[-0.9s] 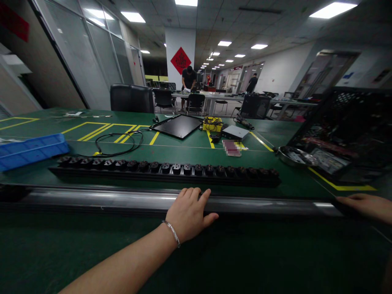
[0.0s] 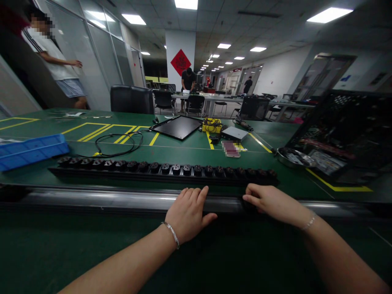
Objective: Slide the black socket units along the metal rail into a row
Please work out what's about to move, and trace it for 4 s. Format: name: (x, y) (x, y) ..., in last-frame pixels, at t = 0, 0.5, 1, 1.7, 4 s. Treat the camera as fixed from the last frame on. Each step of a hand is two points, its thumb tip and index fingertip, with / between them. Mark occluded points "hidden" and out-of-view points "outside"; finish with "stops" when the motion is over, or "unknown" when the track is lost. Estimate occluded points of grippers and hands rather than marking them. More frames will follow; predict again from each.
black socket unit: (248, 204) (213, 203) (199, 203) (154, 200) hidden
left hand: (216, 216)/(208, 188) (216, 217)/(210, 187) (196, 204)/(203, 194) (151, 198)/(160, 196) unknown
right hand: (245, 196)/(249, 201) (219, 197)/(218, 197) (210, 222)/(198, 204) (208, 222)/(198, 204) (204, 218)/(190, 207)

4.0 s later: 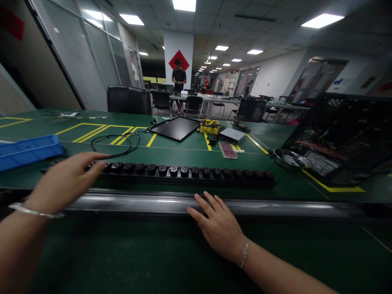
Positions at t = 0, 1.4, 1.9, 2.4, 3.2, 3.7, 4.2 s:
black socket unit: hidden hidden hidden (324, 208) (241, 202) (199, 206) (193, 205)
right hand: (202, 220)/(188, 210) (284, 177)/(279, 179) unknown

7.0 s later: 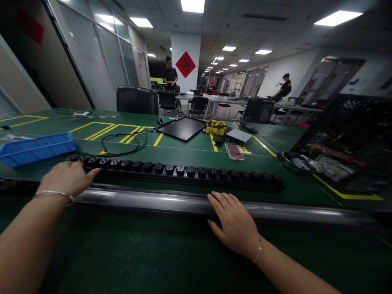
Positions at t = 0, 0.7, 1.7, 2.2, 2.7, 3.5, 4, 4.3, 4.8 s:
long metal rail: (197, 206) (197, 206) (197, 206) (197, 199) (195, 191) (199, 191) stops
black socket unit: hidden hidden hidden hidden (347, 203) (220, 192) (204, 190) (198, 190) (181, 188)
left hand: (100, 169)/(81, 172) (196, 217)/(202, 199) (197, 218)/(199, 195) (196, 210)/(198, 189) (196, 201)/(197, 183) (196, 200)/(199, 181) (196, 204)/(207, 189) (195, 201)/(203, 188) (184, 191)/(185, 189)

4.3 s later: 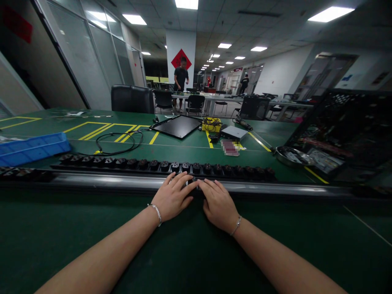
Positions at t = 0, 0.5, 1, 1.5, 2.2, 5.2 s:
black socket unit: (193, 185) (176, 183) (141, 181) (98, 181) (62, 179) hidden
left hand: (190, 196)/(197, 183) (179, 186)/(180, 184) (144, 178)/(147, 180) (105, 176)/(101, 177) (74, 168)/(71, 170) (187, 195)/(185, 192)
right hand: (207, 199)/(198, 184) (207, 199)/(202, 190) (207, 199)/(202, 191) (207, 199)/(202, 192) (208, 199)/(202, 192) (299, 179)/(306, 183)

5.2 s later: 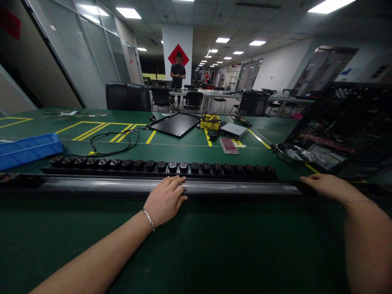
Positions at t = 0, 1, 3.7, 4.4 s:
black socket unit: (306, 188) (204, 185) (60, 184) hidden
left hand: (185, 196)/(183, 193) (187, 197)/(191, 178) (89, 169)/(54, 178) (96, 159)/(72, 159)
right hand: (300, 176)/(308, 181) (213, 196)/(207, 182) (210, 201)/(205, 195) (210, 201)/(205, 196)

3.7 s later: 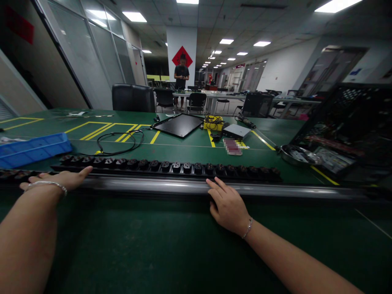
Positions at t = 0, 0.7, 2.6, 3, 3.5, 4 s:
black socket unit: hidden hidden (338, 198) (331, 198) (279, 195) (267, 193)
left hand: (95, 168)/(63, 176) (103, 159)/(80, 158) (192, 202)/(193, 182) (193, 200)/(193, 182) unknown
right hand: (213, 202)/(208, 195) (213, 202)/(208, 196) (347, 193)/(358, 191) (330, 191)/(331, 187) (279, 187)/(279, 185) (268, 186)/(268, 185)

